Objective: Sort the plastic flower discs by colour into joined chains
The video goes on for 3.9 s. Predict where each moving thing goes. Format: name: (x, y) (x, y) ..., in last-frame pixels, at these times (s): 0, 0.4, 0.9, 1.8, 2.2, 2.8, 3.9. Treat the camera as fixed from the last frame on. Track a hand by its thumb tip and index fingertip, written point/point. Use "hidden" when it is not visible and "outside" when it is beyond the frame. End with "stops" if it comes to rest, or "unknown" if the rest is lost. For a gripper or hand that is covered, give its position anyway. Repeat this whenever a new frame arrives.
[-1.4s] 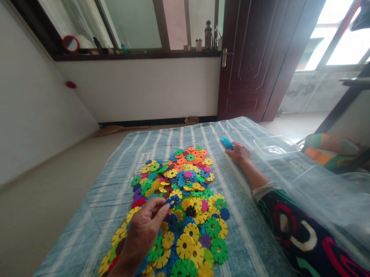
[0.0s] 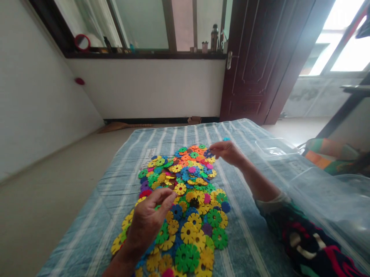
blue flower disc: (209, 153) (237, 151) (236, 152) (236, 154) (236, 154) (236, 154) hidden
blue flower disc: hidden hidden hidden hidden hidden (186, 190) (237, 151)
left hand: (175, 196)/(174, 196) (174, 195)/(173, 195) (157, 192)/(157, 192) (171, 211)/(172, 207) (177, 220)/(176, 216) (179, 202)/(176, 205) (182, 205)/(180, 207)
right hand: (210, 153)/(208, 153) (240, 149)/(236, 147) unknown

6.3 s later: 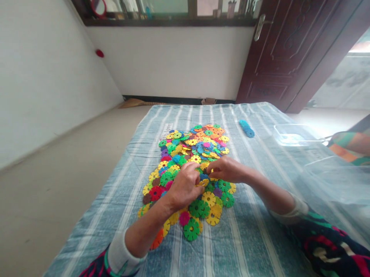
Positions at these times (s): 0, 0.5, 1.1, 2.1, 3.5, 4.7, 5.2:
blue flower disc: (204, 178) (200, 181) (199, 181) (205, 176) (251, 133) (252, 136) (252, 136)
blue flower disc: hidden hidden hidden hidden (202, 182) (200, 184) (219, 157)
left hand: (201, 186)/(196, 187) (182, 169)/(180, 165) (194, 190)/(195, 179) (199, 181)/(197, 182) (191, 195)/(192, 194) (191, 187)/(192, 189) (192, 187)/(193, 186)
right hand: (211, 176)/(208, 178) (204, 186)/(202, 179) (204, 183)/(200, 178) (209, 173)/(209, 175) (244, 139)/(242, 140) (207, 186)/(205, 187) (223, 157)/(223, 160)

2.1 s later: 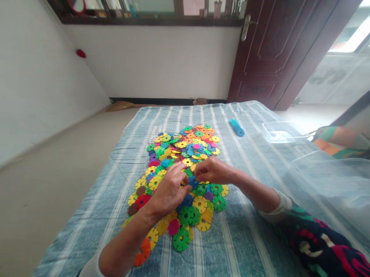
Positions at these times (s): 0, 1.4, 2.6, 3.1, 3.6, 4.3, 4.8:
blue flower disc: (193, 182) (240, 133) (240, 136) (240, 136) hidden hidden hidden
blue flower disc: hidden (192, 188) (189, 190) (207, 160) (244, 133) (241, 134) (241, 136)
left hand: (188, 186)/(186, 188) (181, 202)/(181, 201) (180, 194)/(181, 196) (181, 194)/(183, 193) (175, 199)/(180, 199) (175, 195)/(176, 196) (183, 185)/(178, 190)
right hand: (199, 177)/(198, 179) (234, 140)/(232, 140) (197, 191)/(195, 192) (213, 160)/(213, 163) (247, 136)/(247, 137) (243, 136)/(244, 134) (211, 152)/(211, 153)

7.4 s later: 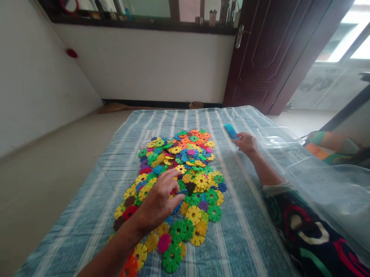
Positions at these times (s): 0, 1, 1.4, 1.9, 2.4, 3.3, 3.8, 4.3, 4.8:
blue flower disc: (183, 195) (237, 139) (240, 142) (239, 143) (239, 143) (238, 145) (238, 145) hidden hidden
blue flower disc: hidden hidden hidden hidden hidden hidden (184, 186) (239, 140) (240, 143)
left hand: (180, 193)/(175, 199) (179, 188)/(176, 192) (178, 189)/(175, 192) (178, 188)/(174, 192) (173, 212)/(177, 205) (173, 196)/(168, 199) (180, 187)/(179, 191) (177, 187)/(175, 188) (176, 189)/(173, 191)
right hand: (232, 141)/(234, 138) (236, 137)/(238, 140) (240, 141)/(241, 142) (240, 144)/(242, 138) (226, 144)/(225, 144) (190, 180)/(190, 180) (185, 186)/(186, 189) (241, 138)/(242, 139) (243, 142)/(242, 141)

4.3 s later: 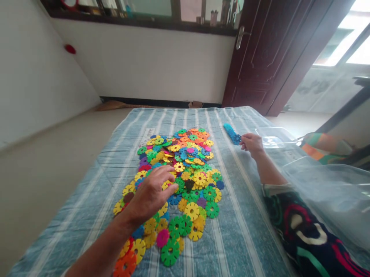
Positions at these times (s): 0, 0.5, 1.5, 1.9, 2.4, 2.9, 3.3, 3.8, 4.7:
blue flower disc: (237, 139) (238, 143) (237, 147) (237, 147) (237, 147) (237, 147) (237, 147) hidden hidden
blue flower disc: hidden hidden (173, 203) (163, 211) (164, 211) (159, 208) (193, 154) (242, 139) (237, 145)
left hand: (176, 184)/(174, 185) (175, 186)/(172, 188) (161, 222)/(166, 209) (147, 216)/(155, 209) (148, 210)/(151, 206) (151, 201)/(153, 203) (161, 200)/(162, 191) (162, 197)/(162, 187) (160, 195)/(159, 194)
right hand: (239, 138)/(240, 139) (241, 141)/(240, 141) (199, 163)/(199, 167) (172, 206)/(172, 209) (168, 214)/(167, 210) (168, 204)/(173, 209) (197, 149)/(201, 158) (246, 138)/(245, 142) (242, 143)/(239, 144)

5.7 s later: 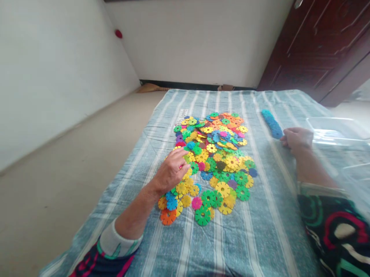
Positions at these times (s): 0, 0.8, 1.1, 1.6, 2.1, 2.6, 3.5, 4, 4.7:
blue flower disc: (206, 175) (205, 177) (206, 177) (204, 181) (204, 173) (212, 151) (276, 133) stops
left hand: (188, 165)/(186, 173) (187, 165)/(187, 169) (188, 165)/(188, 170) (193, 167)/(192, 171) (200, 173)/(199, 172) (198, 170)/(199, 167) (194, 166)/(195, 165) (194, 167)/(194, 166) (193, 164)/(193, 166)
right hand: (283, 133)/(282, 134) (208, 181)/(214, 182) (207, 182)/(213, 181) (207, 178)/(211, 181) (207, 168)/(215, 175) (218, 149)/(216, 151) (275, 130)/(281, 130) (269, 132)/(277, 134) (273, 129)/(280, 131)

